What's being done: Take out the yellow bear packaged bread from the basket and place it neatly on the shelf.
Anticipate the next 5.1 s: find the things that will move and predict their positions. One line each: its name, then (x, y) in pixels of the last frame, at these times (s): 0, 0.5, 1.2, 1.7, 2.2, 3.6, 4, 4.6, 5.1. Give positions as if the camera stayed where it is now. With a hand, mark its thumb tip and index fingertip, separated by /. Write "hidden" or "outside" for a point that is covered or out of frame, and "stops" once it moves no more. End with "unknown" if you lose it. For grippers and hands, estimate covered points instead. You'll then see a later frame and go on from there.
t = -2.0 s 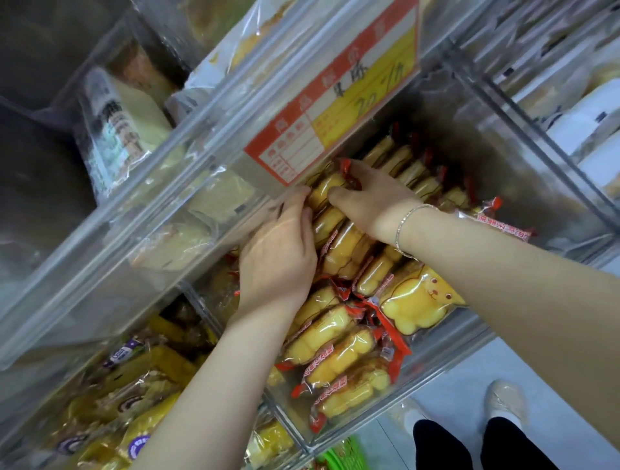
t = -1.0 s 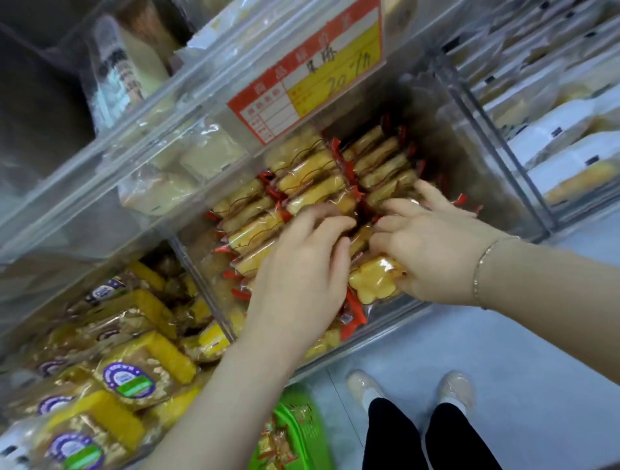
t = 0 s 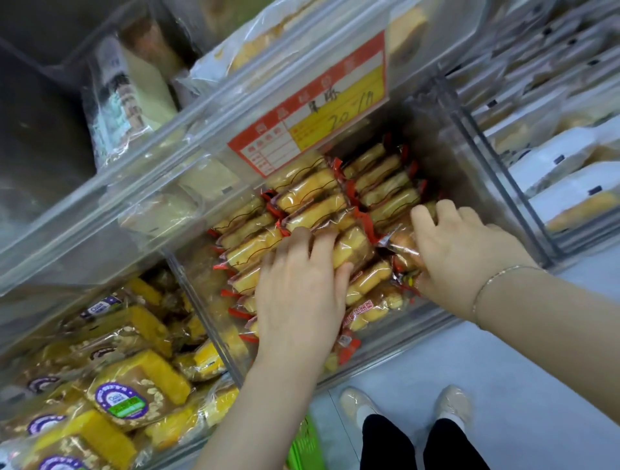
yellow bear bread packet: (409, 244) (414, 213) (402, 223) (348, 239) (379, 279) (352, 271) (352, 271) hidden hidden
yellow bear bread packet: hidden hidden hidden hidden hidden hidden hidden outside (287, 427)
left hand: (347, 270)/(329, 241) (344, 283)/(341, 252) (322, 265)/(325, 240) (340, 254)/(333, 233) (370, 305)/(354, 282) (346, 286)/(318, 206) (257, 359)/(262, 329) outside outside
right hand: (409, 268)/(419, 221) (402, 199)/(378, 194) (412, 244)/(392, 219) (378, 251)/(367, 230) (390, 304)/(398, 270) (339, 208)/(351, 203) (270, 273)/(273, 265) outside (294, 439)/(285, 413)

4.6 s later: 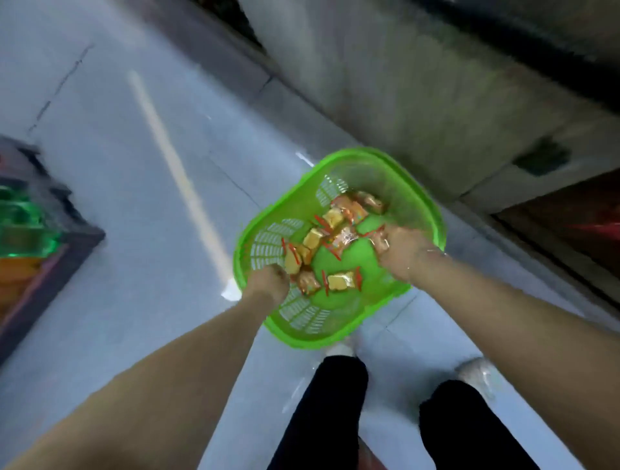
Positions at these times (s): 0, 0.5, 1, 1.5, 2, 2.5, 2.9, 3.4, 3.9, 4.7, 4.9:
yellow bear bread packet: (380, 239) (380, 236) (347, 259) (335, 252) hidden hidden hidden hidden hidden hidden hidden
yellow bear bread packet: (292, 258) (291, 247) (297, 260) (294, 254) (243, 192) hidden hidden hidden hidden hidden hidden
yellow bear bread packet: (303, 253) (296, 262) (290, 269) (290, 268) (208, 326) hidden hidden hidden hidden hidden hidden
left hand: (285, 276)/(287, 278) (318, 260)/(298, 239) (301, 253)/(300, 248) (294, 249)/(290, 243) unknown
right hand: (380, 249)/(380, 238) (374, 250)/(392, 228) (352, 257)/(332, 242) (334, 268)/(336, 249) unknown

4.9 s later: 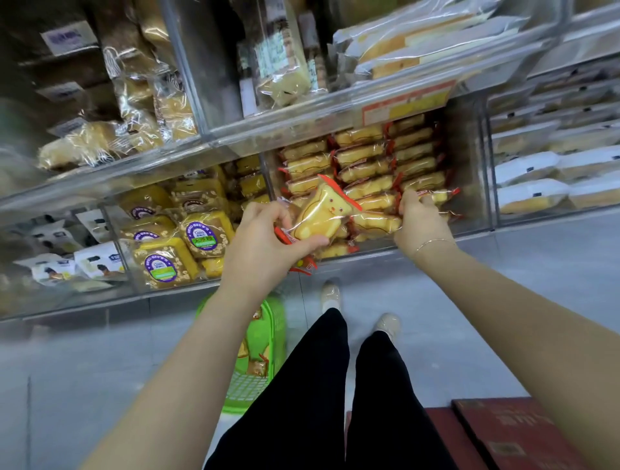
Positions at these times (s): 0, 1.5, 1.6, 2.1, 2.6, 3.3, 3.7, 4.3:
yellow bear bread packet: (322, 213) (385, 231) (387, 232) (381, 238) (375, 240) (383, 240) stops
yellow bear bread packet: (302, 264) (314, 279) (319, 274) (321, 263) (327, 264) (328, 266) (364, 217) (455, 207)
yellow bear bread packet: hidden (281, 280) (290, 271) (292, 259) (302, 276) (304, 278) (366, 247) (365, 214)
left hand: (329, 238)/(288, 232) (338, 256)/(357, 206) (347, 253)/(371, 203) (342, 255)/(363, 208) (348, 259)/(360, 219) (349, 261)/(364, 219) (361, 194)/(353, 183) (373, 167)/(382, 192)
right hand: (408, 231)/(403, 208) (416, 233)/(398, 218) (410, 232)/(398, 221) (400, 236)/(393, 234) (377, 238)/(396, 228) (377, 216)/(395, 205) (378, 199)/(358, 208) (463, 202)/(497, 175)

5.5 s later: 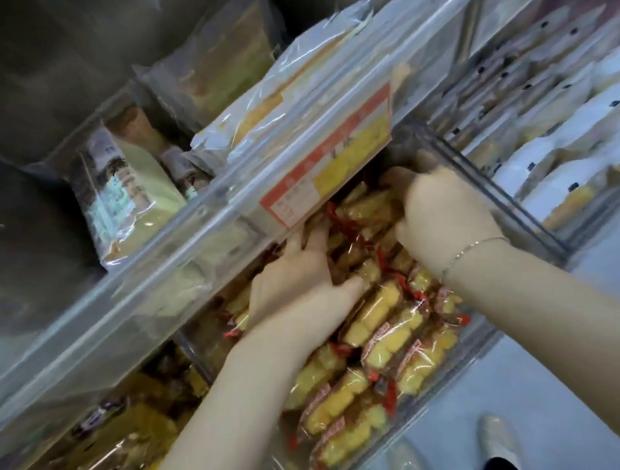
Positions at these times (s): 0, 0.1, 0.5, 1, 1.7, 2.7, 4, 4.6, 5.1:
yellow bear bread packet: (373, 205) (358, 199) (357, 195) (356, 192) (355, 186) stops
yellow bear bread packet: (341, 254) (339, 255) hidden hidden (479, 226) (402, 209) (374, 185) (370, 179) (315, 262)
left hand: (366, 269)/(328, 202) (364, 269)/(326, 206) (362, 274)/(332, 217) (373, 269)/(335, 215) (452, 240)/(428, 219) (415, 238)/(366, 201) (366, 210)/(346, 169) (367, 224)/(353, 183) outside
right hand: (395, 200)/(377, 166) (378, 190)/(368, 158) (362, 188)/(358, 153) (374, 182)/(361, 172) (461, 252)/(450, 219) (398, 211)/(393, 176) (381, 198)/(389, 201) (370, 198)/(380, 179) (282, 419)/(266, 454)

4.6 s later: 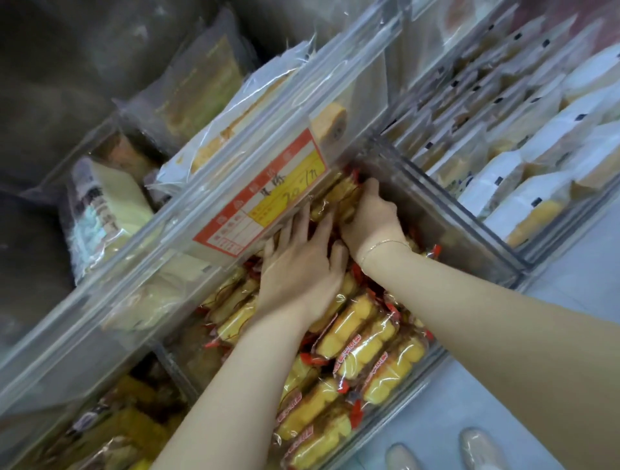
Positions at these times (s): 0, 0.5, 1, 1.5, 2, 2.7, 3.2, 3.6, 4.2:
left hand: (339, 238)/(330, 197) outside outside outside outside outside outside unknown
right hand: (347, 211)/(359, 193) (222, 429)/(202, 460) outside outside outside outside unknown

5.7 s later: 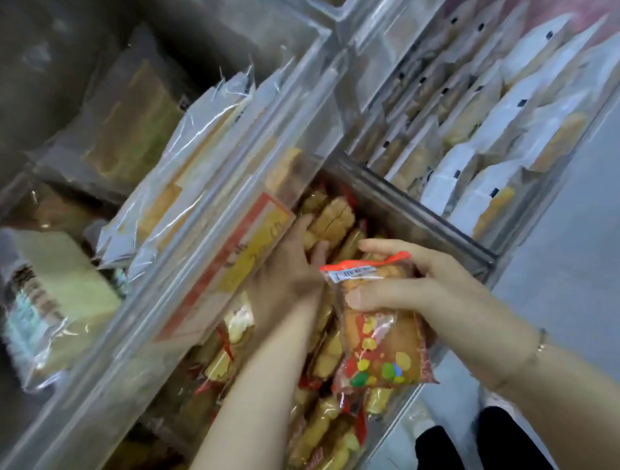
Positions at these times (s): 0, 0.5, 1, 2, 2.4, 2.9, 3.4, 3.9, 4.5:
yellow bear bread packet: (382, 325) (429, 311) (498, 352) (440, 342) (384, 312) (406, 305) (412, 292) (377, 281) (379, 242)
yellow bear bread packet: hidden (403, 361) (376, 272) (351, 235) (357, 228) (356, 229) (372, 234) hidden hidden
right hand: (349, 313)/(342, 247) (437, 245)/(373, 256) (413, 229)/(403, 274) (388, 265)/(387, 268) (353, 258)/(344, 243) (377, 240)/(358, 254) (441, 223)/(387, 255) (387, 334)/(378, 301) (382, 270)/(373, 259)

